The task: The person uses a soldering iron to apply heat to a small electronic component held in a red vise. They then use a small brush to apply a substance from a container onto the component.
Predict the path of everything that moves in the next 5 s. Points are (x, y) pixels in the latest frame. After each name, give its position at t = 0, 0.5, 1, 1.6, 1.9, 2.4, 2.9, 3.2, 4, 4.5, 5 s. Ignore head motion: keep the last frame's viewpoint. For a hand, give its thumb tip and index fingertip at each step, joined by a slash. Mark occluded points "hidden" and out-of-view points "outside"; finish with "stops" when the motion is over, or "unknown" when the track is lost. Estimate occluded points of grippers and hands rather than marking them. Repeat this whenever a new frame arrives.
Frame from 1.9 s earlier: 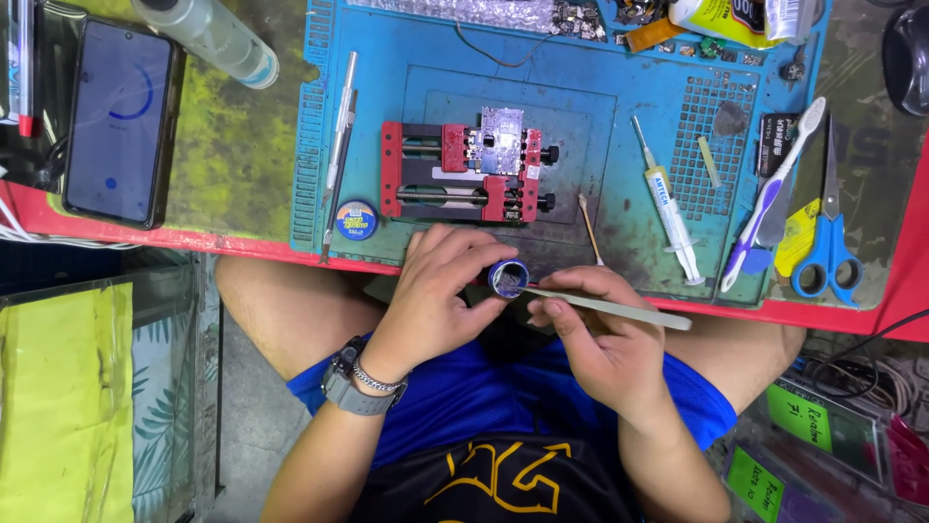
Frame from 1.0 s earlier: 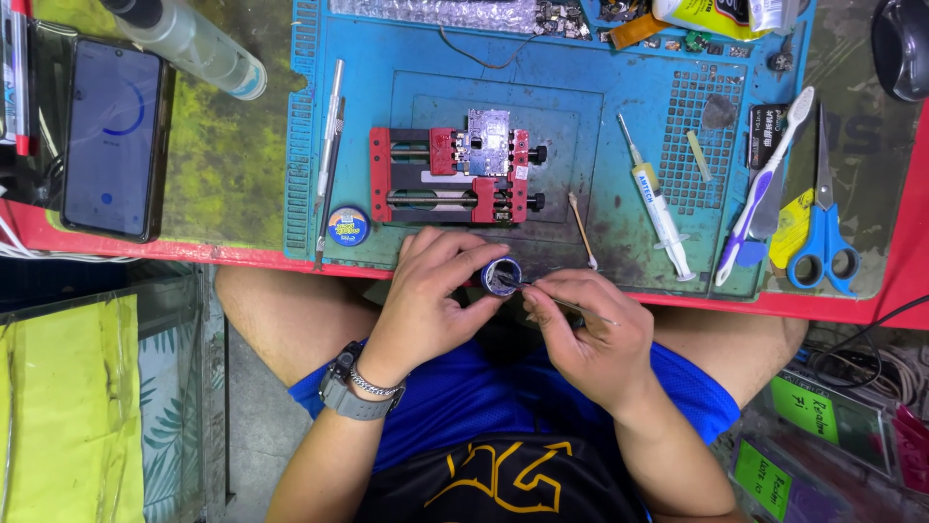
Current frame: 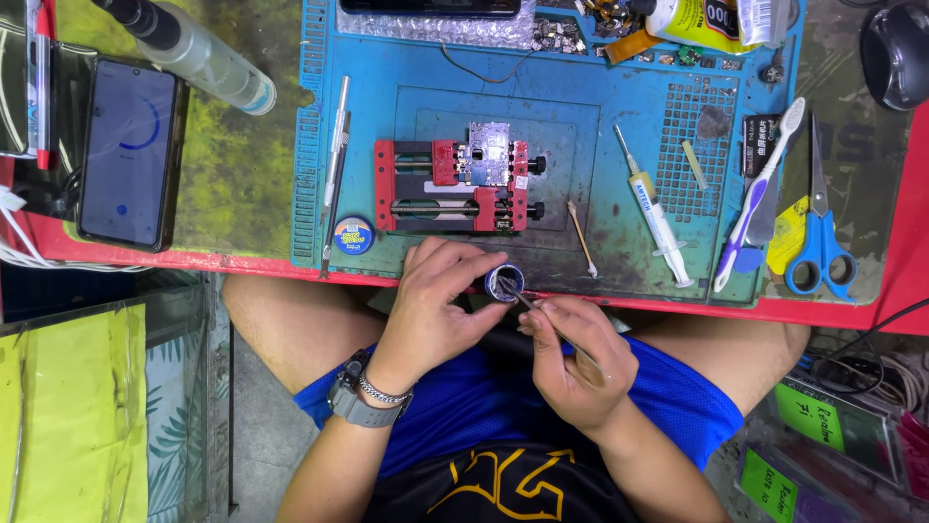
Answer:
small open blue paste jar: (504, 283) (502, 285) (502, 285) (491, 273) stops
metal tweezers: (553, 328) (550, 329) (556, 331) (599, 309) (550, 290) (542, 290) (545, 295) (563, 293) (562, 295) (545, 326) (548, 319)
left hand: (504, 300)/(507, 258) (507, 296)/(506, 260) (506, 301)/(505, 259) (502, 289)/(493, 248) (501, 284)/(489, 244) stops
right hand: (535, 311)/(540, 310) (524, 308)/(529, 305) (532, 309)/(537, 309) (578, 294)/(586, 292) (524, 277)/(537, 278) (526, 278)/(526, 281) (531, 283)/(523, 296) (546, 279)/(550, 288) (545, 281)/(548, 288) (534, 307)/(527, 310) (532, 305)/(527, 307)

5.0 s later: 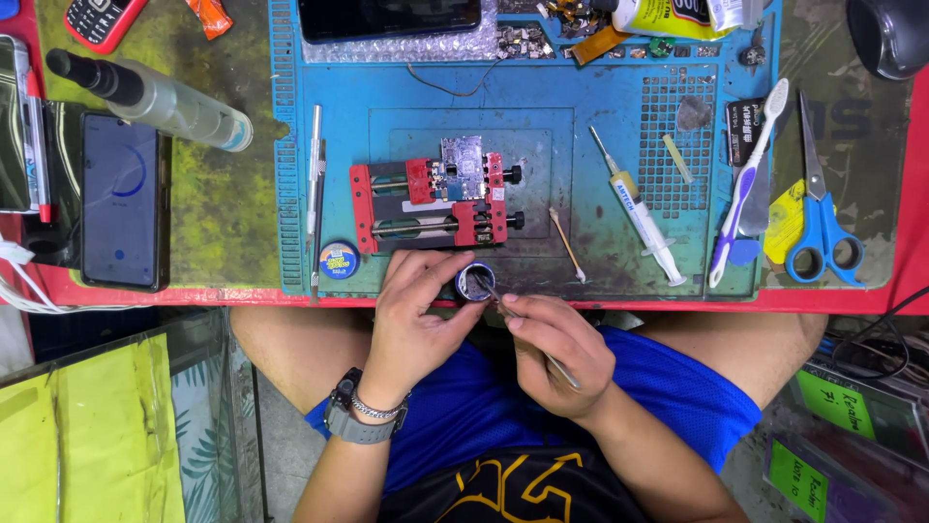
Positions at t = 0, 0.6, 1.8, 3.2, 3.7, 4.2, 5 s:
metal tweezers: (528, 331) (532, 317) (535, 305) (527, 327) (542, 306) (527, 307) (517, 307)
right hand: (512, 317)/(505, 320) (515, 307)/(511, 309) (516, 291)/(518, 304) (505, 318)/(513, 317) (526, 294)/(535, 305) (510, 293)/(510, 302) (503, 307)/(496, 317)

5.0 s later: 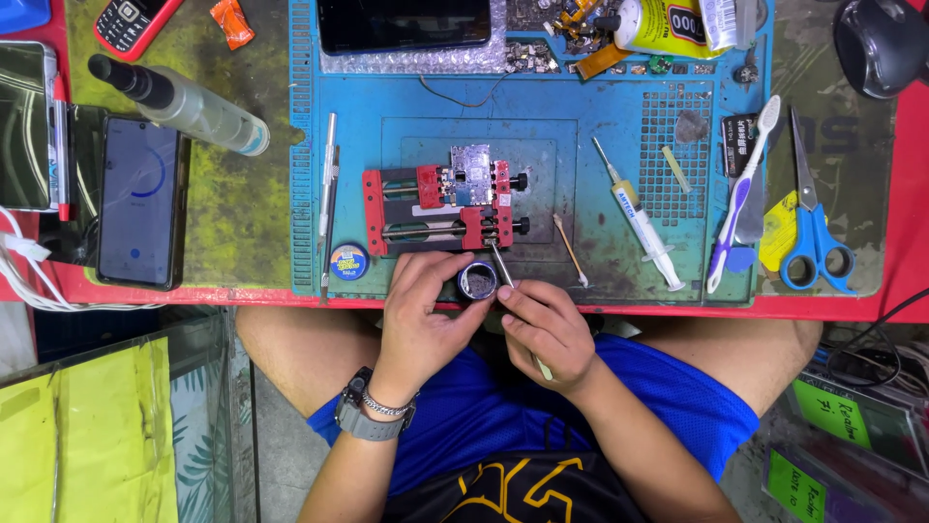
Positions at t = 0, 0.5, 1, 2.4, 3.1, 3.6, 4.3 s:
small open blue paste jar: (478, 280) (474, 281) (256, 192) (264, 193) stops
metal tweezers: (521, 309) (521, 317) (575, 378) (413, 260) stops
white flux syringe: (636, 216) (636, 216) (636, 216) (553, 325) (546, 324) stops
left hand: (489, 288)/(473, 255) (485, 292)/(467, 257) (284, 208)/(221, 164) (429, 274)/(432, 274) stops
right hand: (508, 309)/(501, 319) (512, 323)/(504, 329) (564, 369)/(579, 363) (542, 362)/(570, 385) (547, 350)/(568, 382) stops

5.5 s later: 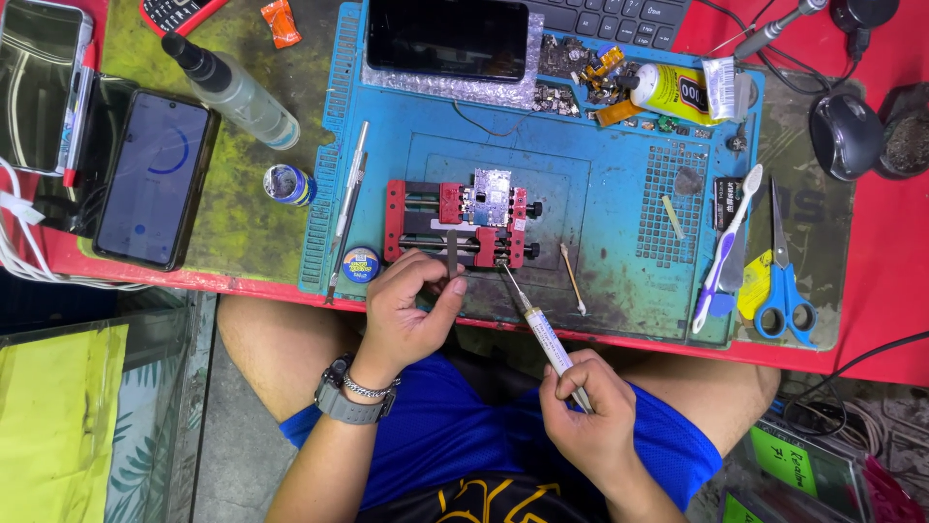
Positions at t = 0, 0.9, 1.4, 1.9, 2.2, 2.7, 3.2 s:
metal tweezers: (451, 267) (455, 266) (518, 272) (582, 278) (624, 282) (645, 249) (645, 249)
white flux syringe: (549, 341) (656, 288) (636, 260) stops
left hand: (461, 279)/(455, 285) (462, 278)/(456, 281) (509, 385)/(541, 373) (552, 388)/(553, 383) (463, 346)/(469, 333) (340, 262)/(328, 250) (310, 237)/(311, 229)
right hand: (549, 368)/(567, 398) (611, 319)/(626, 327) (616, 358)/(624, 332) (567, 395)/(569, 395) (625, 315)/(630, 330) (688, 290)/(693, 289) unknown

